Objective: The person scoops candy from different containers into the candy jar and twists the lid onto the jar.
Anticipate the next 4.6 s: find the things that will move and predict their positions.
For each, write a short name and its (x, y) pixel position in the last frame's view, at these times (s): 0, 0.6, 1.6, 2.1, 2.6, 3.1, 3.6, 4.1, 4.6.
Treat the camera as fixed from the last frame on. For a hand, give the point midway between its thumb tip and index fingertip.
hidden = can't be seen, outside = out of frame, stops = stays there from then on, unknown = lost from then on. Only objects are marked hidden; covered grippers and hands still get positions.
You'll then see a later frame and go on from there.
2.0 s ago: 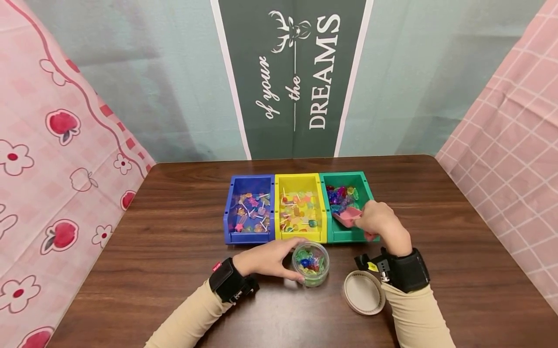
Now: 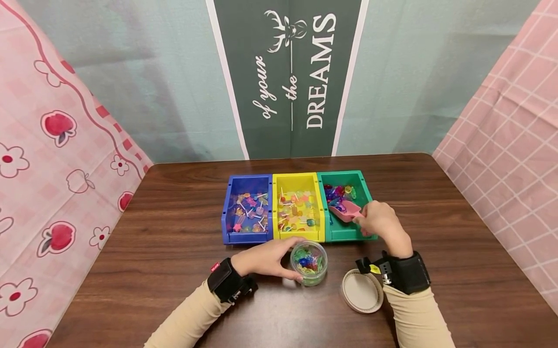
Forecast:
pink plastic scoop: (350, 211) (352, 207) (353, 208) (355, 213) (351, 225) (346, 242) stops
right hand: (366, 227) (369, 222) (376, 221) (380, 224) (377, 233) (371, 248) (362, 248) stops

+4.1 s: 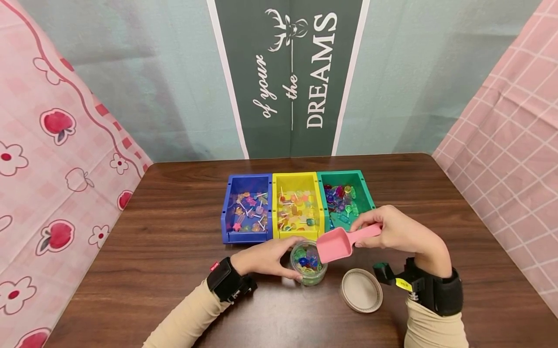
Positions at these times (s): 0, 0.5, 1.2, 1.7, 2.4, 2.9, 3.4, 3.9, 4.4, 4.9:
pink plastic scoop: (341, 244) (343, 243) (362, 240) (364, 226) (356, 218) (350, 219) (345, 220) stops
right hand: (361, 244) (362, 245) (383, 242) (384, 230) (375, 217) (367, 214) (359, 212) (352, 218) (354, 216) (358, 221)

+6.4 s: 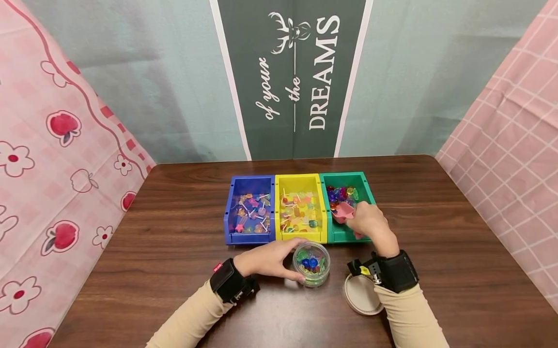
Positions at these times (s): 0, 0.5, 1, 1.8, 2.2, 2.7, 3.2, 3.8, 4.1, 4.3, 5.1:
pink plastic scoop: (344, 213) (344, 212) (343, 213) (346, 212) (348, 209) (350, 208) (354, 207) (356, 213) (358, 218) (355, 226) (340, 247)
right hand: (359, 227) (358, 224) (355, 228) (359, 227) (362, 224) (365, 223) (371, 221) (379, 229) (382, 234) (380, 239) (361, 256)

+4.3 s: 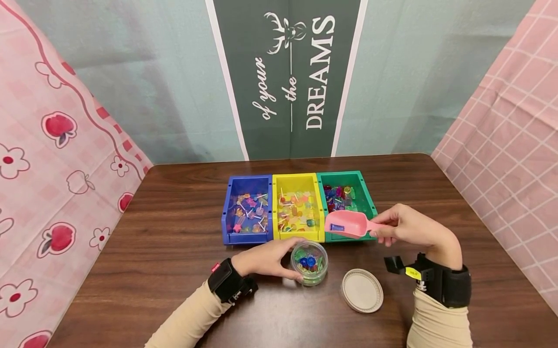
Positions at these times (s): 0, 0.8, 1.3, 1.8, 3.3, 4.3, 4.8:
pink plastic scoop: (352, 224) (337, 246) (336, 244) (338, 244) (361, 218) (357, 220) (353, 219)
right hand: (377, 237) (358, 255) (355, 250) (358, 248) (379, 224) (376, 225) (371, 226)

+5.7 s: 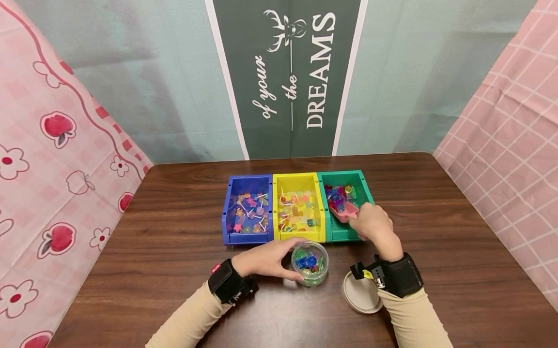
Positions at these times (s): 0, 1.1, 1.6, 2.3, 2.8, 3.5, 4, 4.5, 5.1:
pink plastic scoop: (347, 213) (347, 210) (348, 208) (347, 205) (347, 205) (347, 200) (351, 198) (353, 198) (355, 201)
right hand: (361, 227) (362, 225) (363, 222) (359, 218) (359, 217) (363, 212) (367, 211) (370, 212) (377, 213)

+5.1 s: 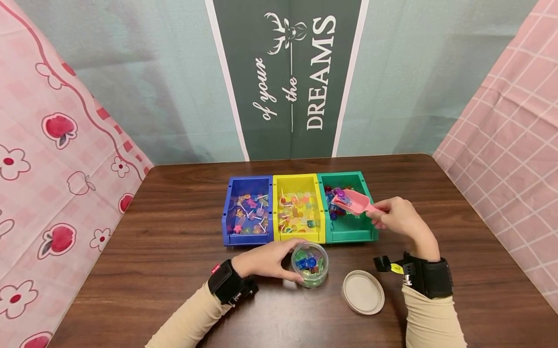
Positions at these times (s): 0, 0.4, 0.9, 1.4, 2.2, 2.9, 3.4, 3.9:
pink plastic scoop: (355, 202) (357, 204) (357, 212) (350, 234) (342, 249) (341, 246) stops
right hand: (377, 215) (380, 217) (382, 226) (373, 244) (365, 258) (361, 250) stops

